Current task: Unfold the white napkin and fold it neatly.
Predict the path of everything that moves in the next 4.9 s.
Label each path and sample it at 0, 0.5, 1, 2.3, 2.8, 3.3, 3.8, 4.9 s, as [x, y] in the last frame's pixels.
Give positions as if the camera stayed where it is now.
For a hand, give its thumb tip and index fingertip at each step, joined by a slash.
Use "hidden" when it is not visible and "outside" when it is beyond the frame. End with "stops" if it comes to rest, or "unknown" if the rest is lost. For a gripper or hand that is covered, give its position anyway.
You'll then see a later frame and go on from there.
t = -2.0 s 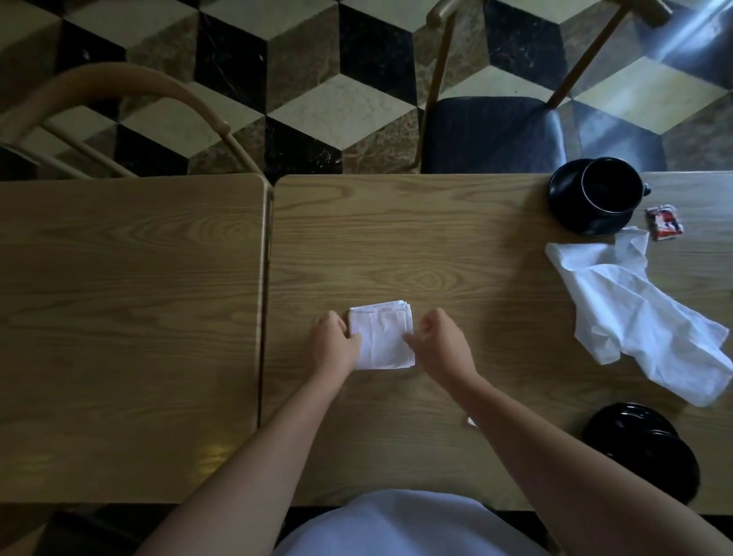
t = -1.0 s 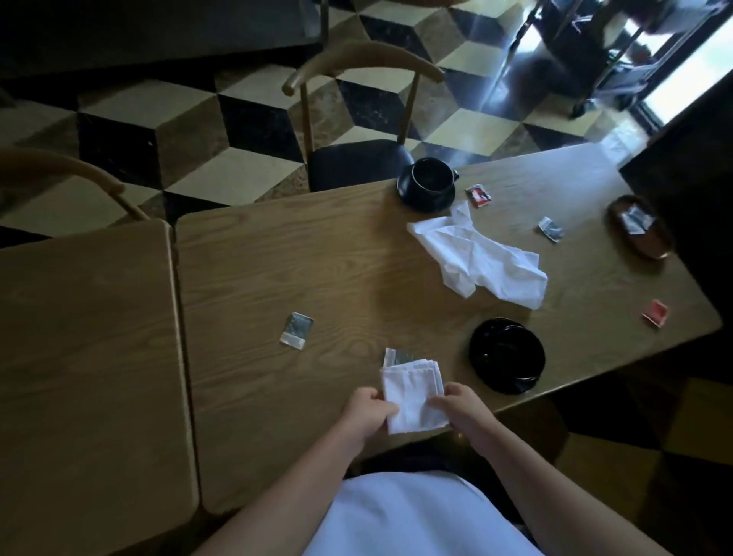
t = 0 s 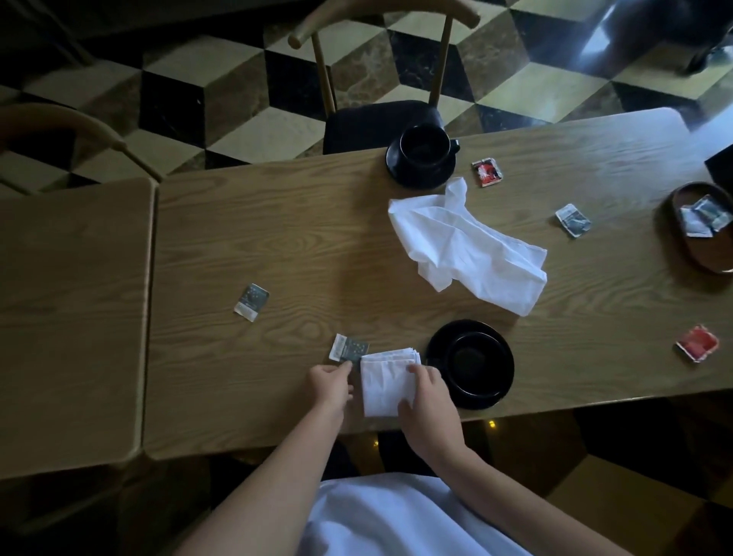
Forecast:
white cloth napkin: [466, 249] [466, 249] [464, 248] [354, 313] [259, 264] [148, 168] [191, 225] [264, 281]
left hand: [350, 365]/[346, 372] [336, 351]/[337, 354] [425, 277]/[429, 278] [329, 300]/[340, 290] [167, 194]/[172, 198] outside [83, 297]/[102, 279] [160, 279]/[161, 278]
right hand: [404, 396]/[408, 365] [389, 389]/[387, 369] [487, 252]/[505, 235] [328, 252]/[340, 263] [242, 240]/[261, 222] [252, 46]/[264, 45] [315, 257]/[305, 251] [360, 259]/[359, 262]

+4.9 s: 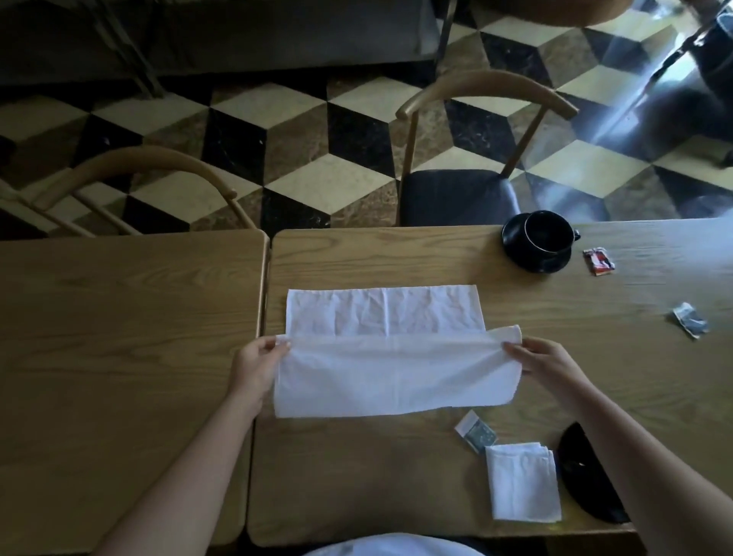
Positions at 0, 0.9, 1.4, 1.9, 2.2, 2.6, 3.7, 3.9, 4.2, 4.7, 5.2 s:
white cloth napkin: [392, 355] [389, 332] [389, 334] [389, 335] [390, 336] [389, 335] [388, 213] [386, 233] [375, 352] [379, 368] [376, 326]
left hand: [290, 345]/[288, 342] [295, 291]/[288, 297] [367, 372]/[372, 370] [305, 381]/[304, 379] [415, 386]/[417, 388] [464, 379]/[465, 392] [318, 148]/[333, 157] [307, 219]/[314, 217] [334, 413]/[330, 402] [328, 441]/[325, 426] [322, 327]/[318, 333]
right hand: [505, 347]/[500, 350] [473, 292]/[482, 303] [394, 395]/[381, 380] [484, 388]/[475, 386] [463, 308]/[458, 291] [449, 310]/[450, 307] [459, 128]/[479, 139] [450, 204]/[465, 207] [432, 413]/[434, 421] [447, 452]/[453, 439] [424, 308]/[430, 316]

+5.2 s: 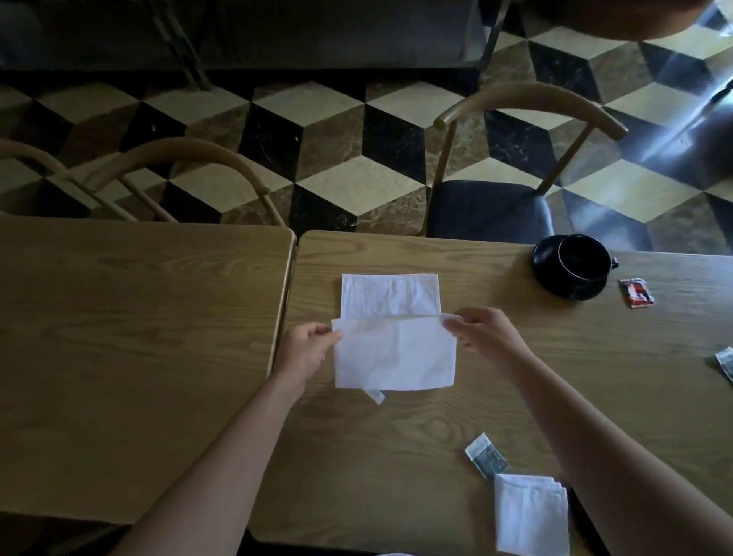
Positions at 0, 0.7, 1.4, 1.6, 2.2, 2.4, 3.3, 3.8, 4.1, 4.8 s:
white cloth napkin: [393, 337] [390, 322] [391, 319] [390, 320] [390, 322] [391, 321] [395, 397] [396, 381] stops
left hand: [340, 332]/[335, 337] [342, 285]/[337, 288] [374, 359]/[377, 349] [356, 359]/[362, 351] [340, 358]/[336, 360] [346, 354]/[343, 357] [339, 421]/[342, 416] [337, 359]/[338, 367] [338, 351]/[343, 358] [380, 389]/[377, 394]
right hand: [444, 325]/[450, 333] [427, 278]/[431, 281] [382, 356]/[375, 356] [415, 364]/[410, 365] [438, 349]/[445, 357] [433, 347]/[439, 363] [453, 429]/[457, 438] [450, 372]/[447, 375] [454, 361]/[448, 368] [389, 410]/[373, 409]

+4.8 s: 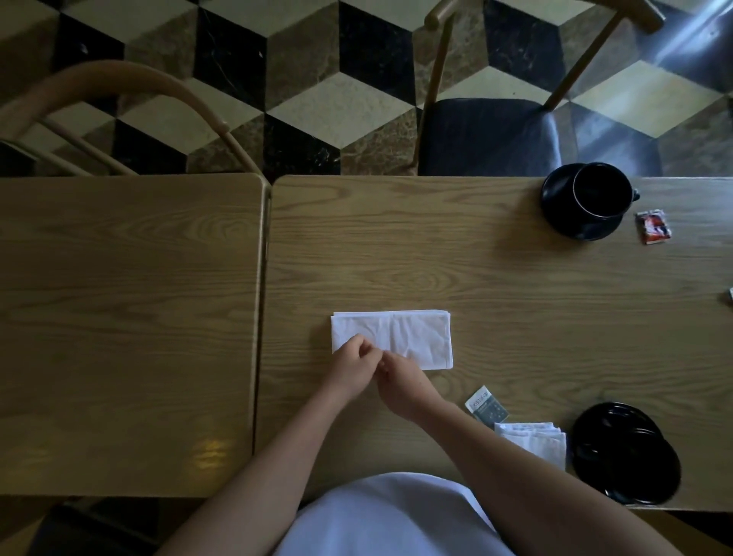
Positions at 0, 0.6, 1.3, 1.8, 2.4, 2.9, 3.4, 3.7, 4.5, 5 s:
white cloth napkin: [392, 338] [390, 341] [381, 351] [397, 350] [396, 358] [390, 334] [389, 325] [389, 326] [413, 314] outside
left hand: [376, 353]/[373, 359] [346, 345]/[344, 347] [404, 364]/[414, 378] [378, 364]/[380, 360] [376, 384]/[363, 371] [367, 318]/[359, 324] [387, 352]/[392, 354] [390, 360]/[383, 346] [412, 314]/[405, 312] outside
right hand: [387, 374]/[370, 373] [426, 361]/[425, 363] [395, 344]/[402, 341] [411, 379]/[408, 377] [420, 384]/[414, 389] [407, 308]/[404, 308] [398, 358]/[397, 348] [394, 367]/[393, 359] [420, 324]/[419, 328] outside

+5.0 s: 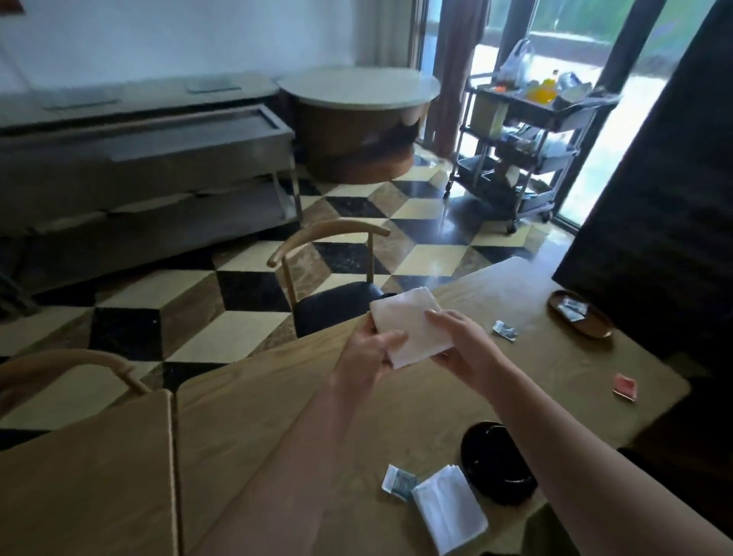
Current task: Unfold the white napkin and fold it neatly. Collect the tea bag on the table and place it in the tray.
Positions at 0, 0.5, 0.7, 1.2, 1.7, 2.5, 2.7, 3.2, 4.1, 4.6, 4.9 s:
white cloth napkin: [410, 327] [570, 323] [600, 317] [539, 321] [487, 309] [449, 286] [442, 287] [441, 299] [436, 304] stops
left hand: [405, 335]/[405, 311] [547, 294]/[547, 294] [580, 288]/[572, 296] [512, 311]/[514, 313] [472, 321]/[473, 316] [436, 291]/[441, 292] [431, 295]/[435, 297] [433, 310]/[431, 308] [432, 365]/[436, 366] [350, 507]/[356, 508] [299, 492]/[296, 496]
right hand: [426, 314]/[419, 316] [591, 300]/[571, 305] [616, 286]/[598, 302] [544, 299]/[543, 309] [493, 308]/[491, 314] [456, 284]/[455, 286] [447, 283]/[447, 283] [446, 294]/[447, 296] [450, 360]/[446, 359] [424, 471]/[426, 482] [407, 471]/[406, 465]

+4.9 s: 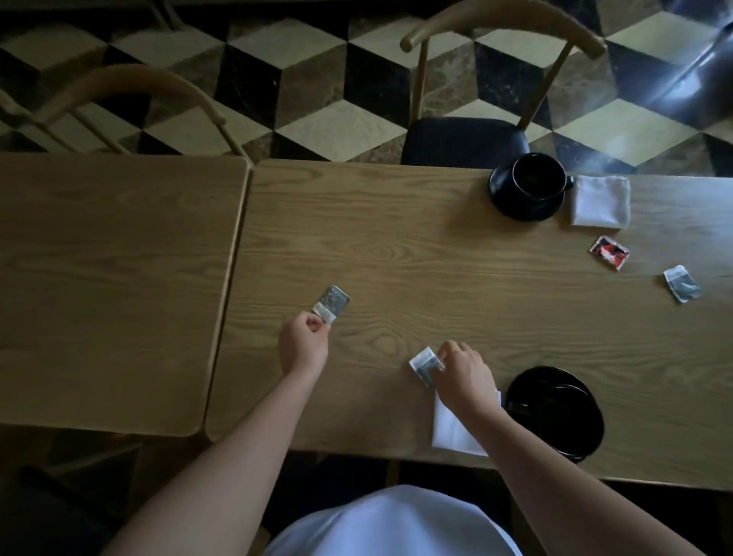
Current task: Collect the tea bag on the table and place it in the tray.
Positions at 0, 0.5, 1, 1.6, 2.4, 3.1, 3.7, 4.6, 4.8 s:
gray-green tea bag: [331, 304] [336, 307] [454, 327] [587, 316] hidden hidden hidden hidden hidden
gray-green tea bag: [427, 366] [425, 361] [482, 338] [595, 340] [613, 298] [581, 294] [649, 318] hidden hidden
gray-green tea bag: [681, 283] [681, 283] [681, 283] [681, 283] [667, 275] [605, 251] [684, 324] outside outside
left hand: [327, 324]/[324, 326] [338, 310]/[325, 299] [462, 335]/[471, 327] [604, 336]/[603, 327] [626, 291]/[618, 287] [590, 292]/[589, 283] [676, 296]/[664, 305] outside outside
right hand: [440, 368]/[442, 361] [424, 363]/[437, 359] [492, 337]/[490, 341] [619, 339]/[621, 351] [669, 275]/[672, 279] [612, 248]/[618, 250] [693, 318]/[687, 325] outside outside

